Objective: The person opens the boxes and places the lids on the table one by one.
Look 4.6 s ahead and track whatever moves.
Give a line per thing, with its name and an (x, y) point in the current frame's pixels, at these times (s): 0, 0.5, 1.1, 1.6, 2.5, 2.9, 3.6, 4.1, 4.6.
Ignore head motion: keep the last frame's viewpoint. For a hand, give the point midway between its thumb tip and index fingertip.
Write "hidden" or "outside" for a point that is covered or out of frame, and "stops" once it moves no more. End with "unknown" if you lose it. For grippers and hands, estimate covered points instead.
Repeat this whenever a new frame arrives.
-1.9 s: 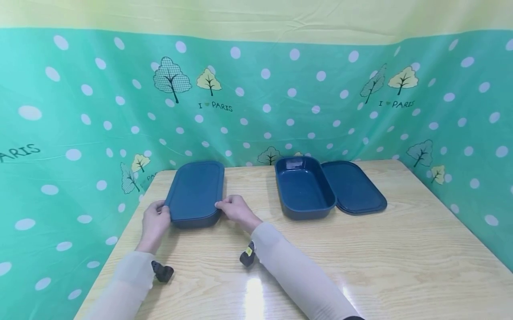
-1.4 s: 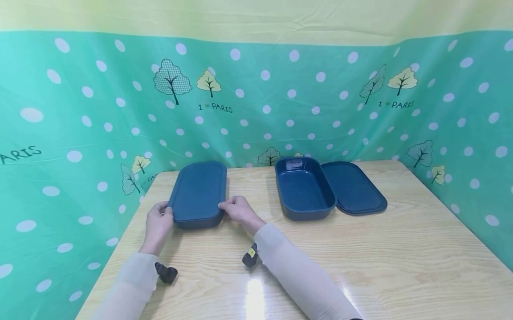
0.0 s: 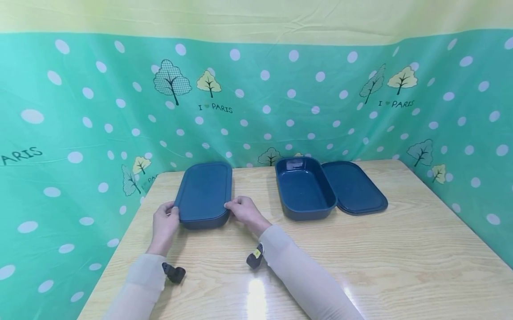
dark blue plastic box: (205, 202) (209, 201) (211, 201) (212, 201) (216, 200) (218, 200) (221, 200) (224, 199) (225, 199)
dark blue plastic lid: (205, 191) (209, 190) (211, 189) (212, 189) (216, 189) (218, 188) (221, 188) (224, 188) (225, 188)
left hand: (168, 205) (172, 205) (174, 204) (176, 204) (180, 204) (183, 204) (187, 203) (189, 202) (191, 202)
right hand: (223, 208) (226, 207) (228, 207) (229, 207) (233, 205) (235, 204) (240, 204) (243, 204) (244, 204)

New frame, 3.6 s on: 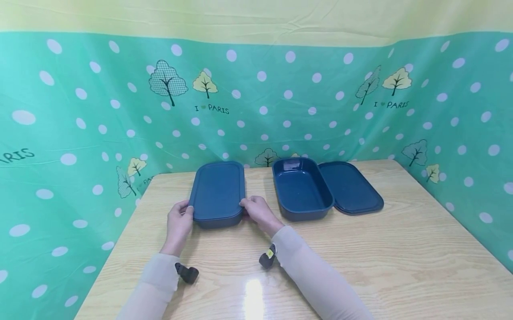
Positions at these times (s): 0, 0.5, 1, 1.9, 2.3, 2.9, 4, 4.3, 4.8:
dark blue plastic box: (218, 201) (221, 200) (222, 200) (229, 199) (231, 198) stops
dark blue plastic lid: (218, 189) (221, 189) (222, 189) (229, 188) (232, 188) stops
left hand: (183, 204) (186, 204) (188, 204) (196, 203) (198, 202) (200, 202) stops
right hand: (237, 206) (240, 206) (241, 205) (249, 205) (253, 205) (255, 204) (255, 196) stops

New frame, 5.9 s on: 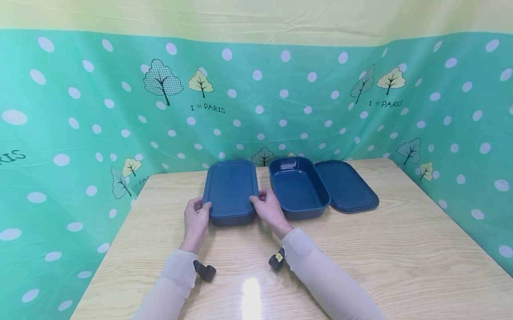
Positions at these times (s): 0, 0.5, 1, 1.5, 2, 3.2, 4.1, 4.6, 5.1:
left hand: (201, 201) (201, 201) (201, 201) (201, 200) (201, 201) (201, 199) (220, 205) (225, 211) (231, 215)

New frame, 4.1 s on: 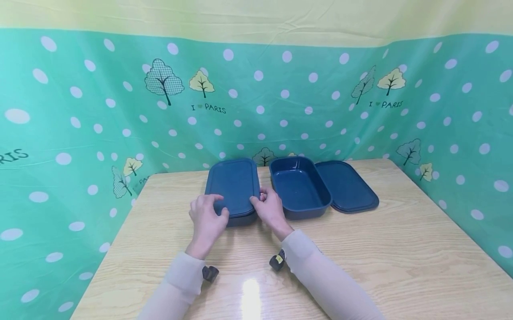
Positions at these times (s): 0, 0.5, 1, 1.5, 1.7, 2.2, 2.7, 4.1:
left hand: (221, 205) (225, 210) (231, 214) stops

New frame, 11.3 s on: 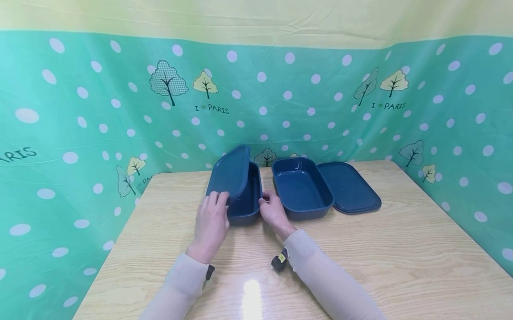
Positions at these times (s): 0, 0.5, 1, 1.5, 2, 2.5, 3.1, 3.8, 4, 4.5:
dark blue plastic lid: (229, 175) (227, 172) (225, 170) (224, 168) (223, 167) (220, 165) (216, 164) (211, 166) (209, 167) (205, 169)
left hand: (224, 203) (221, 201) (218, 199) (215, 197) (213, 196) (211, 195) (206, 193) (201, 192) (198, 192) (195, 192)

